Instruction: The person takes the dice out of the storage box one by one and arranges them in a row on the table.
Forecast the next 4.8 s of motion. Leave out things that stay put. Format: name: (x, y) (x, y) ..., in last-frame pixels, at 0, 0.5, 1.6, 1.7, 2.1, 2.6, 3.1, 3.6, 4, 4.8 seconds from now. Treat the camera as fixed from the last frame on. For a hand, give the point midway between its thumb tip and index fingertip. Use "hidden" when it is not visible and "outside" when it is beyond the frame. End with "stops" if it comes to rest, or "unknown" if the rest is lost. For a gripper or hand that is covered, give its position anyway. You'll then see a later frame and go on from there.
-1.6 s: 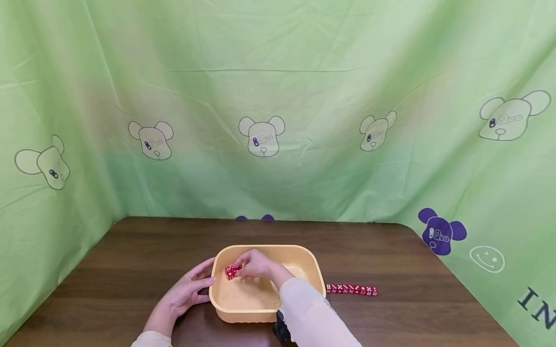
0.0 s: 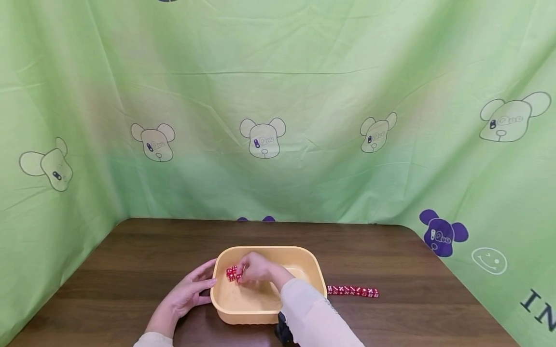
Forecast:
red die: (239, 279) (240, 274) (285, 250) (291, 249) (318, 249) (358, 261) (378, 278) (384, 288) (383, 292) (383, 294)
right hand: (255, 281) (255, 274) (300, 251) (307, 251) (333, 250) (371, 261) (394, 277) (399, 288) stops

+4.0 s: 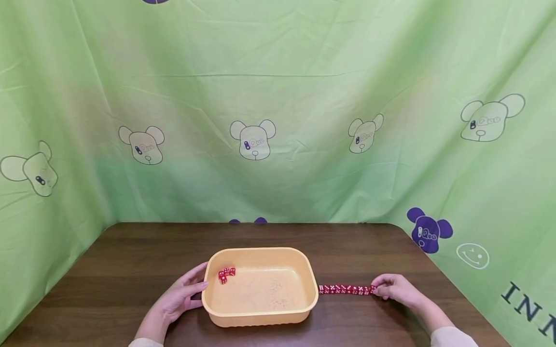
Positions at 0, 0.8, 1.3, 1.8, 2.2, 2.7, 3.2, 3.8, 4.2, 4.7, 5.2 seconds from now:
right hand: (387, 289) (386, 288) (380, 263) (355, 241) (329, 232) (299, 233) (270, 242) (249, 259) (244, 266) (246, 272) (248, 278)

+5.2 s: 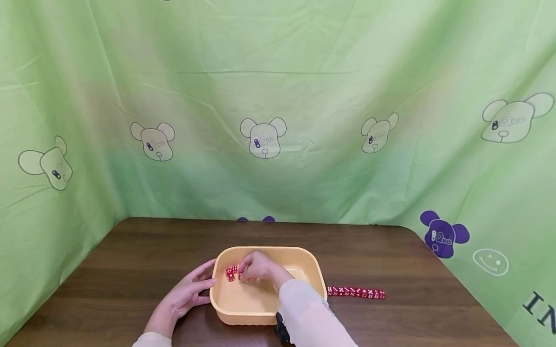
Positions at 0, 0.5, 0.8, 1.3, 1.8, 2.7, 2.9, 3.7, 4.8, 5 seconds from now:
red die: (241, 272) (241, 275) (241, 274) (241, 272) (254, 260) (308, 252) (319, 249) (364, 263) (391, 291) (389, 294)
right hand: (256, 277) (257, 280) (256, 277) (257, 274) (269, 263) (322, 252) (332, 251) (378, 264) (404, 291) (403, 293)

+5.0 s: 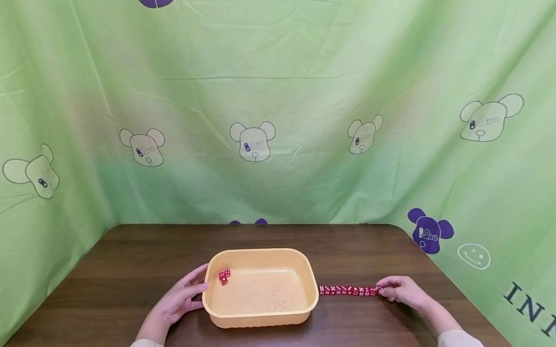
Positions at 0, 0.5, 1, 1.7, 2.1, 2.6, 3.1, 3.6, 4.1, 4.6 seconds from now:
right hand: (392, 289) (390, 291) (391, 285) (367, 250) (340, 240) (314, 234) (286, 237) (257, 251) (241, 265) (238, 273)

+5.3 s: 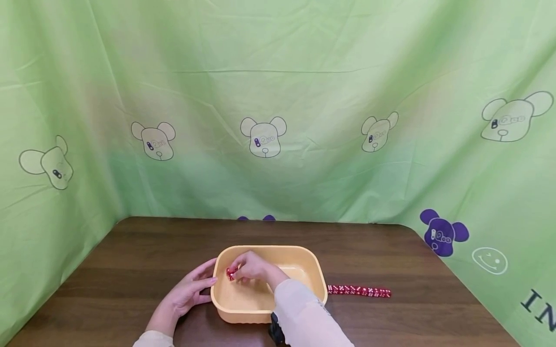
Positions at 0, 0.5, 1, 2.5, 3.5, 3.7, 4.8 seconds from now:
red die: (232, 277) (233, 278) (235, 282) (258, 255) (306, 249) (316, 250) (390, 275)
right hand: (246, 277) (248, 279) (251, 283) (273, 257) (321, 251) (332, 252) (405, 276)

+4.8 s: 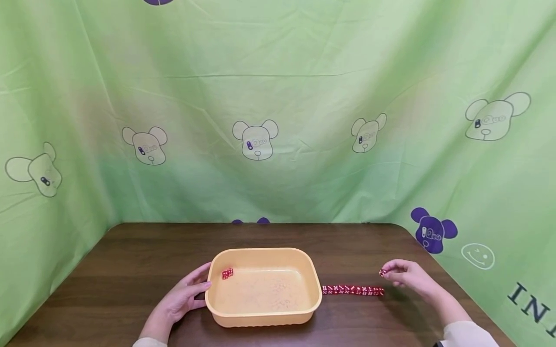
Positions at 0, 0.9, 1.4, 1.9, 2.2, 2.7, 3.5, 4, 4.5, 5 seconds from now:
red die: (382, 273) (388, 291) stops
right hand: (397, 273) (401, 291) (402, 291) (396, 264) (376, 242) (337, 229) (274, 236) (246, 252) (240, 266) (243, 269)

